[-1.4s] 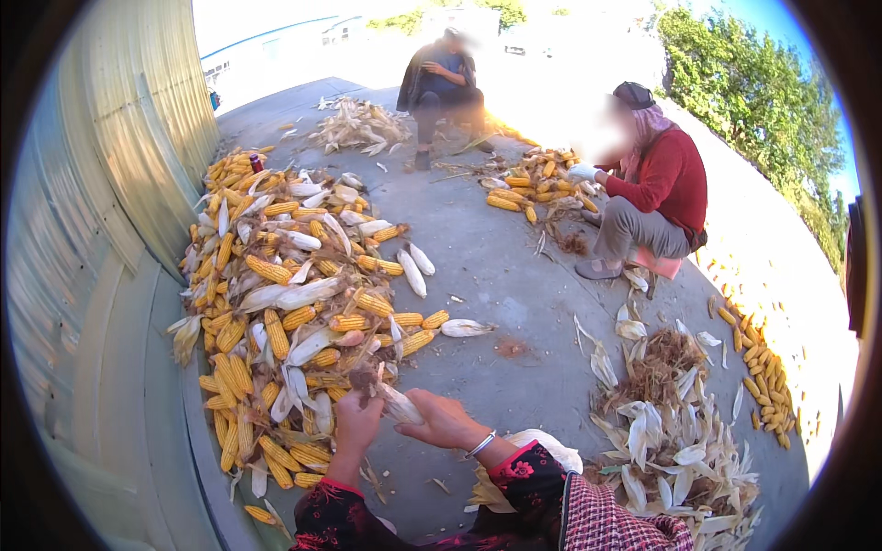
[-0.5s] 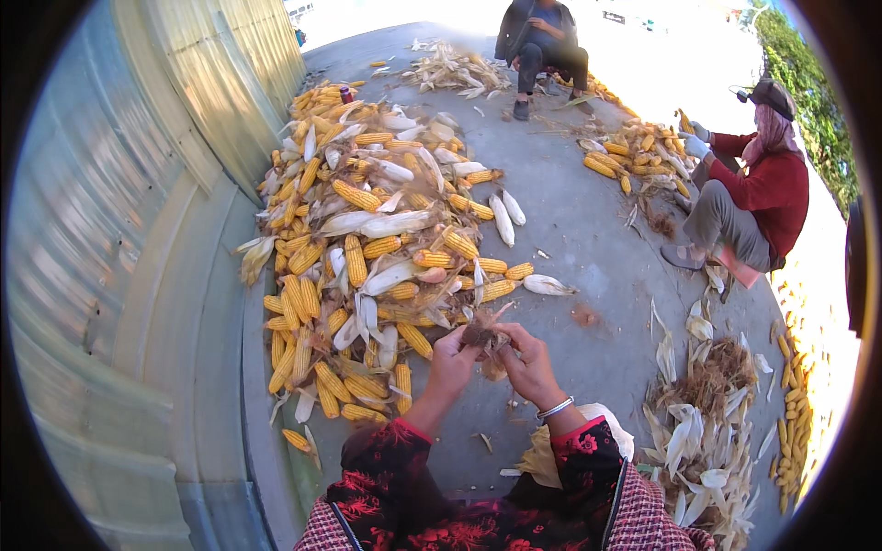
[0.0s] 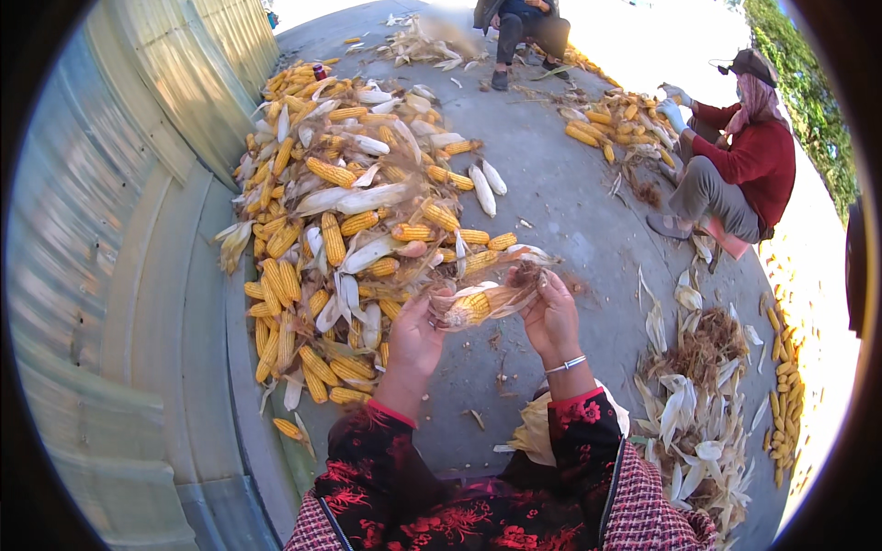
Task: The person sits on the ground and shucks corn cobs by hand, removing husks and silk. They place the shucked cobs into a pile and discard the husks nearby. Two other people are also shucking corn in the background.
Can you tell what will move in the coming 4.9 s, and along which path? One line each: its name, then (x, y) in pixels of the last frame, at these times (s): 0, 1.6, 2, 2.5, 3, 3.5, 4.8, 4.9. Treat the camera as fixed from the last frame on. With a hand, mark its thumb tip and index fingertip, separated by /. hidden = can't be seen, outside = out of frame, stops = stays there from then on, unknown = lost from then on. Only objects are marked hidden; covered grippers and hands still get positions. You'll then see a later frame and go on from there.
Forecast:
plump yellow corn cob: (474, 306) (475, 316) (475, 306) (475, 315) (491, 295) (475, 308) (470, 365) (465, 361)
bunch of pale corn husks: hidden (406, 261) (448, 234) (439, 261) (491, 225) (457, 249) (424, 297) (408, 295)
left hand: (418, 296)/(433, 286) (326, 287)/(336, 275) (460, 313)/(457, 313) (388, 287)/(404, 277) (481, 323)/(484, 309) (458, 317)/(461, 296) (420, 299)/(421, 284) (405, 295)/(410, 289)
right hand: (544, 277)/(531, 263) (484, 325)/(476, 320) (491, 310)/(475, 311) (498, 308)/(475, 310) (515, 296)/(489, 289) (497, 314)/(477, 312) (458, 353)/(452, 355) (457, 348)/(449, 356)

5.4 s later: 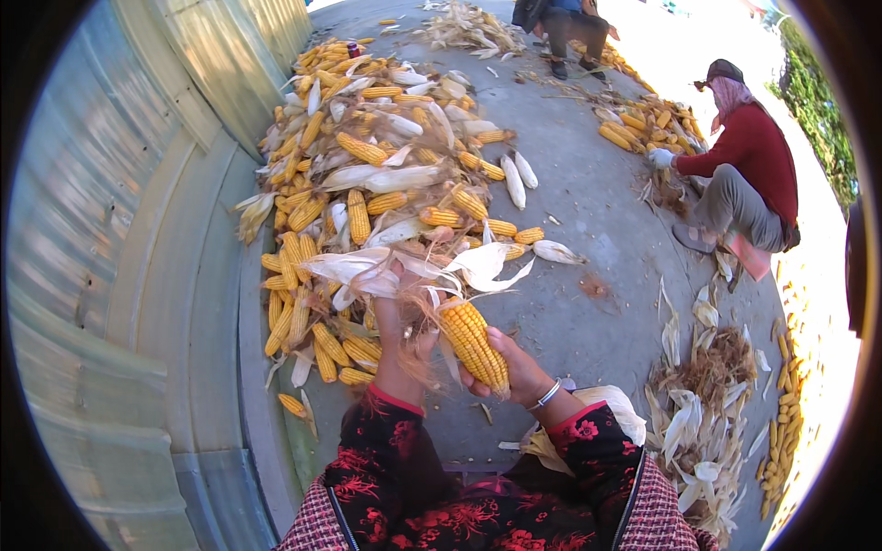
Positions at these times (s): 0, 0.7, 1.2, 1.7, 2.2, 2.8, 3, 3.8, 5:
plump yellow corn cob: (474, 344) (482, 335) (497, 344) (500, 327) (501, 331) (494, 311) (492, 310) (499, 310) hidden
bunch of pale corn husks: (400, 273) (346, 276) (466, 310) (459, 323) (450, 337) (454, 308) (455, 302) (389, 270) (433, 261)
left hand: (397, 266)/(410, 276) (329, 266)/(351, 256) (470, 340)/(468, 306) (456, 334)/(458, 323) (449, 322)/(459, 311) (454, 309)/(459, 295) (457, 310)/(460, 293) (357, 273)/(376, 264) (412, 255)/(416, 246)
right hand: (489, 327)/(457, 342) (498, 317)/(466, 333) (501, 325)/(478, 332) (500, 328)/(505, 310) (522, 308)/(495, 318) (496, 328)/(504, 313) (494, 328)/(509, 310) (507, 311)/(496, 322) (535, 319)/(520, 296)

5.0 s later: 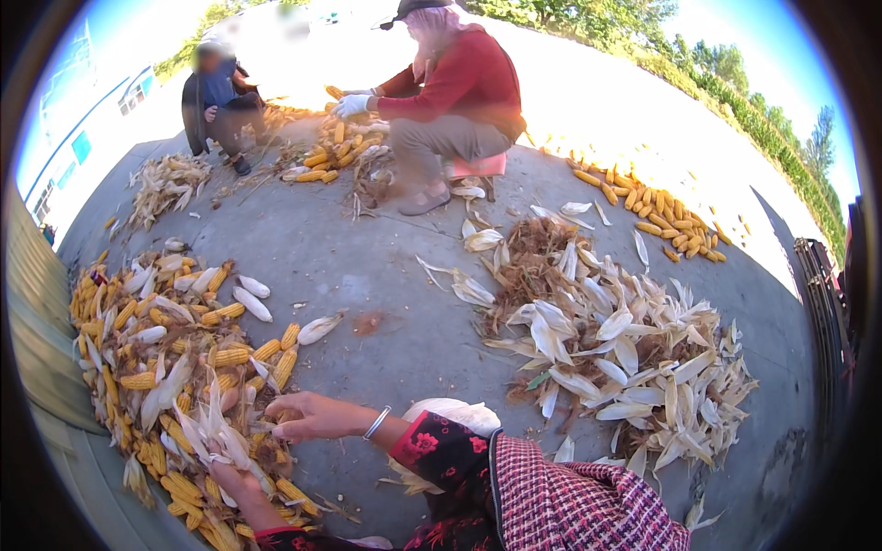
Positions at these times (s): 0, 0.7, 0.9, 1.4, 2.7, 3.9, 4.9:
bunch of pale corn husks: (220, 434) (429, 283) (530, 289) hidden hidden hidden hidden
slender corn cob with white husk: outside outside outside outside outside outside (249, 470)
left hand: (210, 439)/(210, 429) (445, 376)/(431, 321) (527, 406)/(530, 356) (348, 523)/(368, 542) outside outside (286, 515)/(250, 509)
right hand: (277, 431)/(268, 417) (334, 500)/(327, 491) (333, 496)/(328, 480) (334, 490)/(327, 472) (322, 484)/(307, 464) (329, 476)/(319, 459) (256, 482)/(246, 473)

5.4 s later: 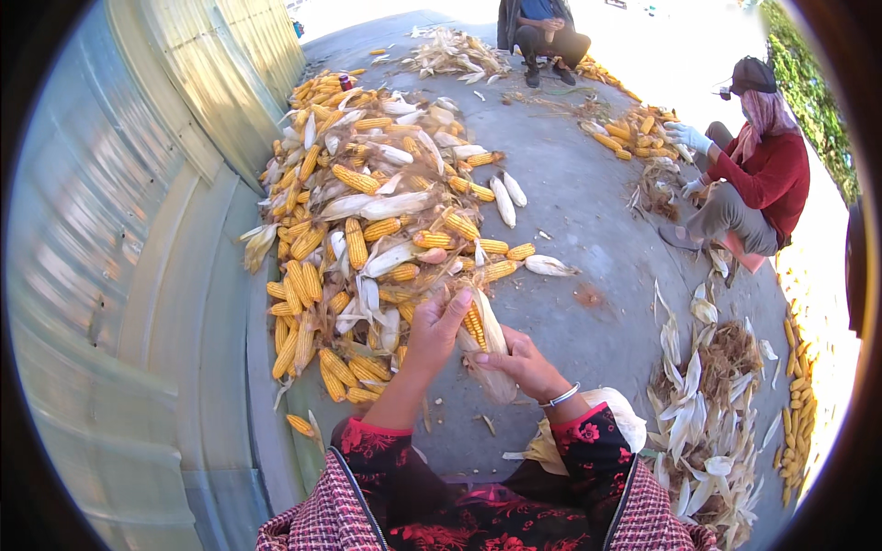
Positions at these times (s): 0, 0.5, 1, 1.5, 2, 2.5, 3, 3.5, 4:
slender corn cob with white husk: (484, 337) (471, 340) (467, 319) (503, 313) (516, 305) (534, 292) (486, 338) (476, 365) (478, 349)
left hand: (464, 293)/(476, 295) (437, 298)/(456, 297) (428, 293)/(443, 287) (441, 298)/(457, 293) (398, 296)/(415, 289) (335, 296)/(351, 292) (462, 328)/(443, 293) (470, 322)/(490, 319) (424, 303)/(443, 304)
right hand: (477, 360)/(468, 336) (471, 354)/(462, 337) (472, 341)/(471, 313) (490, 320)/(489, 309) (512, 304)/(507, 296) (564, 284)/(552, 274) (486, 347)/(483, 318) (480, 371)/(464, 352) (468, 340)/(470, 314)

